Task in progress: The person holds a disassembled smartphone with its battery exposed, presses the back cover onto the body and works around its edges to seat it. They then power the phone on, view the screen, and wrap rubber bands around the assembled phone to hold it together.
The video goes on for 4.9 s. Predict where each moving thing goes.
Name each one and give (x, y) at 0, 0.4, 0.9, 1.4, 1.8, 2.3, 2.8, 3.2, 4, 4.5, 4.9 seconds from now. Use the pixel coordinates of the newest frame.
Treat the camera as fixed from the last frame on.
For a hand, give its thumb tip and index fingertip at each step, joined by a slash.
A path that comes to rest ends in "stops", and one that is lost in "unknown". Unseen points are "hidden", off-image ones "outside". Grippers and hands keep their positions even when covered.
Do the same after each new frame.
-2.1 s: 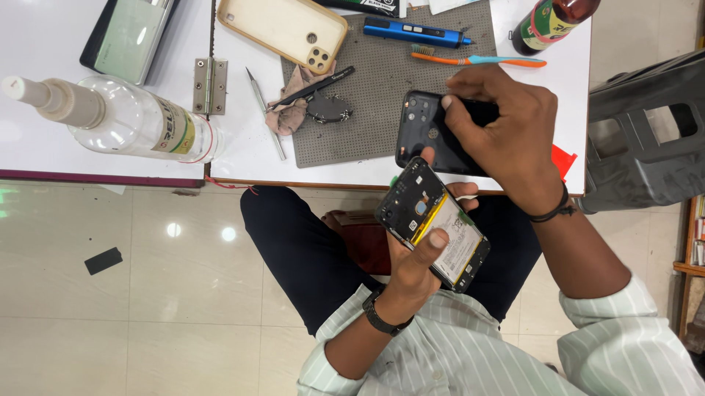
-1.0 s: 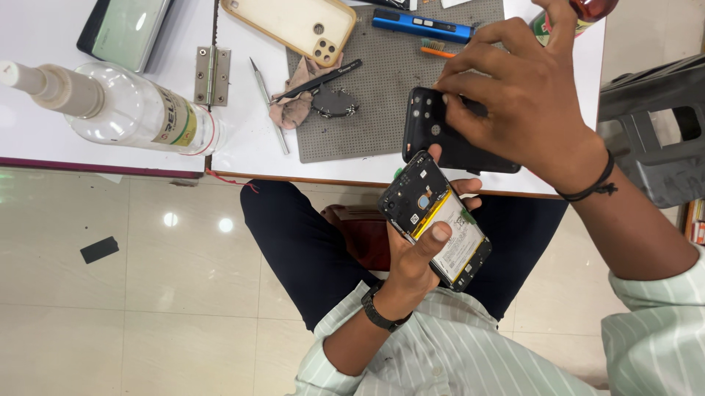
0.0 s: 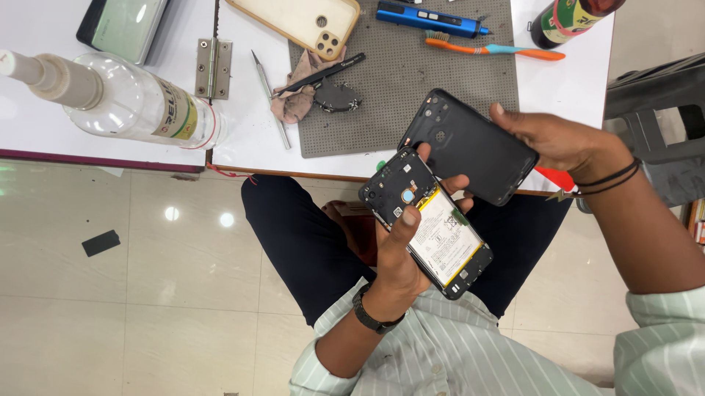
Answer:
black smartphone: (426, 223) (416, 219) (385, 195) (411, 166) (415, 157) (426, 151) (429, 150) (436, 151) (420, 136) (425, 132) (455, 108)
dark phone back cover: (470, 147) (468, 148) (454, 153) (451, 129) (422, 144) (426, 142) (430, 142) (437, 145) (420, 133) (425, 129) (456, 106)
left hand: (412, 211)/(423, 148) (382, 201)/(413, 142) (321, 154)/(365, 131) (344, 133)/(389, 105) (351, 143)/(393, 92) (351, 155)/(402, 90) (363, 153)/(408, 93) (376, 156)/(412, 102) (338, 158)/(376, 92) (349, 149)/(388, 86) (380, 97)/(420, 111)
right hand: (498, 106)/(475, 143) (506, 115)/(459, 140) (506, 144)/(433, 154) (488, 132)/(445, 136) (437, 176)/(450, 133) (427, 189)/(463, 136) (428, 192)/(457, 132) (451, 199)/(458, 141) (503, 167)/(487, 184) (497, 167)/(478, 170) (518, 143)/(509, 157)

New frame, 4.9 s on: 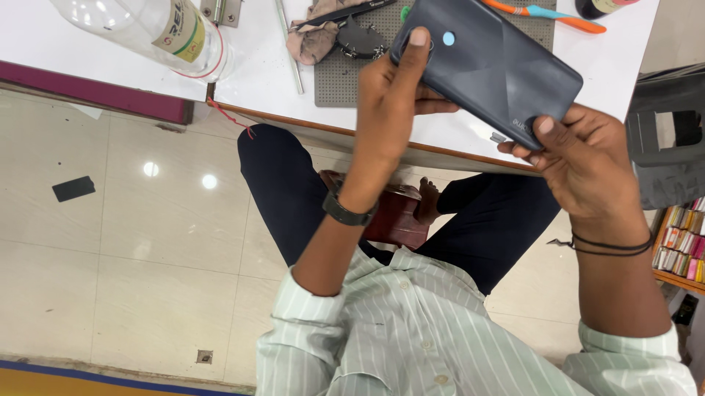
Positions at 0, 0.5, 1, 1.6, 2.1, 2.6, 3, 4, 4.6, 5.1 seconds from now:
black smartphone: (487, 69) (487, 67) (502, 88) (491, 67) (516, 77) (549, 85) (545, 92) (555, 111) (553, 143) (576, 156)
dark phone back cover: (488, 67) (488, 64) (505, 85) hidden hidden hidden hidden hidden hidden hidden
left hand: (412, 43)/(447, 69) (427, 44)/(456, 75) (470, 68)/(483, 67) (523, 129)/(480, 68) (493, 139)/(489, 85) (497, 150)/(510, 101) (483, 153)/(517, 111) (495, 164)/(514, 124) (527, 205)/(501, 145) (533, 210)/(528, 183)
right hand: (545, 117)/(531, 131) (553, 99)/(538, 79) (502, 45)/(483, 57) (511, 44)/(475, 56) (549, 36)/outside (612, 24)/(558, 30) (612, 38)/(566, 51) (645, 64)/(592, 64) (690, 91)/(625, 81) outside/(691, 83)

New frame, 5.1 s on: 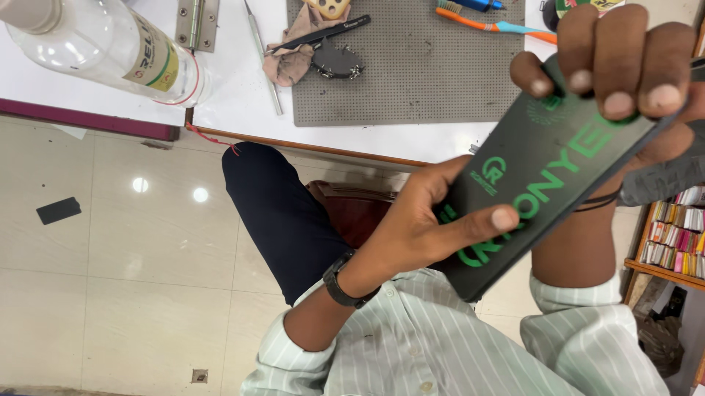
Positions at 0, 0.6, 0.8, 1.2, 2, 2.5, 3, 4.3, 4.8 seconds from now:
black smartphone: (545, 171) (508, 146) (515, 156) (514, 168) (474, 140) (489, 163) (476, 132) (407, 86) (405, 82)
left hand: (506, 226)/(504, 196) (493, 200)/(473, 158) (493, 212)/(479, 167) (488, 221)/(478, 191) (471, 185)/(442, 154) (478, 209)/(458, 171) (473, 182)/(433, 144) (400, 98)/(395, 75) (392, 96)/(389, 76)
right hand: (692, 108)/(644, 101) (553, 184)/(484, 89) (549, 203)/(495, 97) (539, 219)/(484, 111) (548, 168)/(489, 93) (546, 185)/(471, 96) (554, 74)/(519, 61) (429, 82)/(439, 64) (436, 78)/(449, 59)

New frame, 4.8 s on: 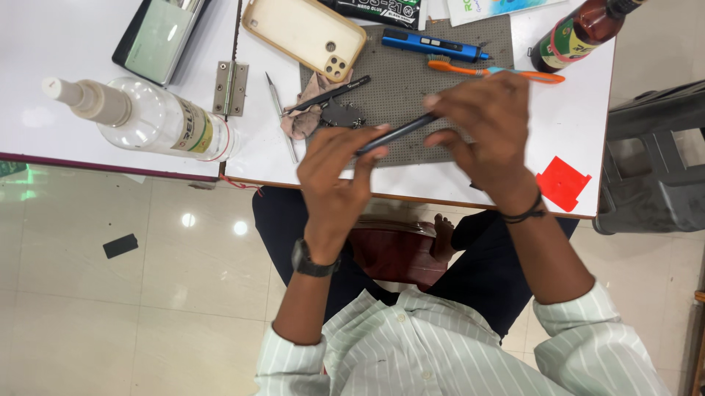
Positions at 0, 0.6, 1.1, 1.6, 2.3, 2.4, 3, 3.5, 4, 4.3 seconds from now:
black smartphone: (399, 133) (428, 124) (425, 131) (424, 131) (435, 140) (434, 141) (446, 140) (448, 135) (442, 142) (454, 147)
left hand: (387, 146)/(383, 130) (405, 145)/(401, 122) (415, 150)/(410, 129) (415, 153)/(412, 131) (425, 149)/(423, 133) (427, 149)/(424, 133) (430, 146)/(442, 128) (438, 140)/(442, 124) (434, 155)/(414, 127) (415, 171)/(404, 156)
right hand: (428, 127)/(436, 111) (472, 105)/(475, 104) (432, 145)/(438, 127) (426, 139)/(437, 130) (447, 138)/(458, 130) (448, 138)/(459, 129) (456, 136)/(459, 133) (458, 137)/(483, 104) (476, 135)/(480, 125) (520, 139)/(530, 117)

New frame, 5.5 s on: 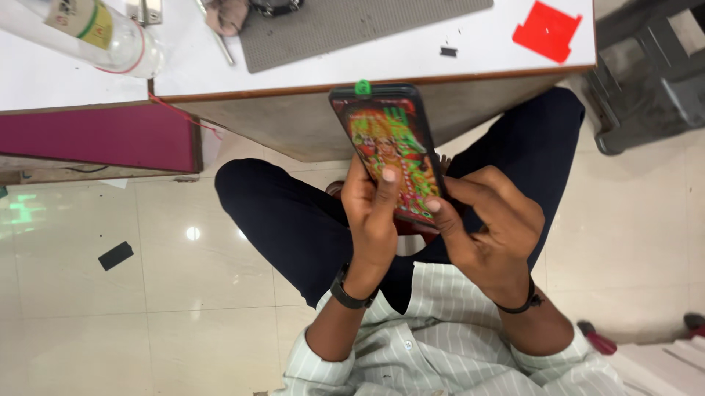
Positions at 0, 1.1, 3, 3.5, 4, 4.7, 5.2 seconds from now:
black smartphone: (391, 156) (397, 231) (380, 165) (387, 167) (380, 165) (326, 64) (319, 36)
left hand: (389, 169)/(396, 144) (370, 238)/(412, 222) (367, 150)/(405, 126) (370, 157)/(404, 133) (373, 163)/(404, 132) (336, 78)/(363, 17) (342, 33)/outside
right hand: (425, 197)/(443, 178) (420, 294)/(450, 280) unknown

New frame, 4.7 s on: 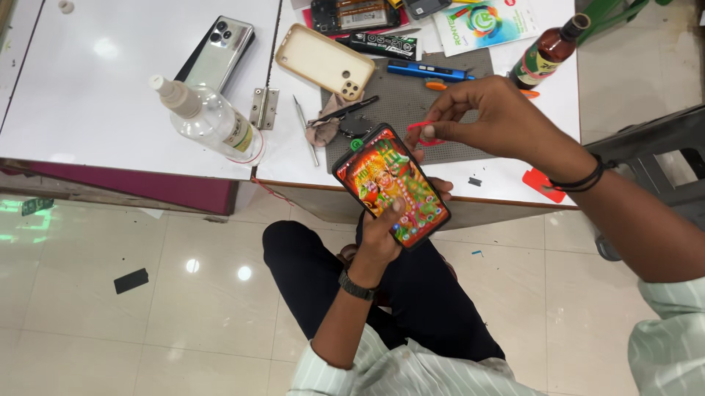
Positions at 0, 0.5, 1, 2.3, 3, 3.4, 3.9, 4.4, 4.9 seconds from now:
black smartphone: (391, 185) (385, 158) (405, 147) (376, 149) (388, 157) (436, 225) (408, 203) (437, 213) (424, 220)
red rubber band: (425, 133) (434, 109) (433, 96) (443, 110) (443, 144) (548, 207) (488, 217) (497, 236) (483, 231)
red rubber band: hidden hidden hidden (443, 111) (420, 129) (407, 139) stops
left hand: (400, 199)/(420, 156) (403, 162)/(403, 126) (416, 151)/(428, 123) (383, 134)/(395, 134) (381, 152)/(416, 129) (418, 221)/(468, 206) (414, 210)/(434, 171) (435, 261)/(374, 175) (444, 230)/(481, 203)
right hand: (433, 133)/(435, 124) (450, 92)/(438, 99) (451, 83)/(429, 93) (444, 110)/(459, 106) (469, 139)/(457, 145) (564, 185)/(565, 157) (480, 244)/(476, 201) (478, 238)/(475, 220) (482, 242)/(492, 219)

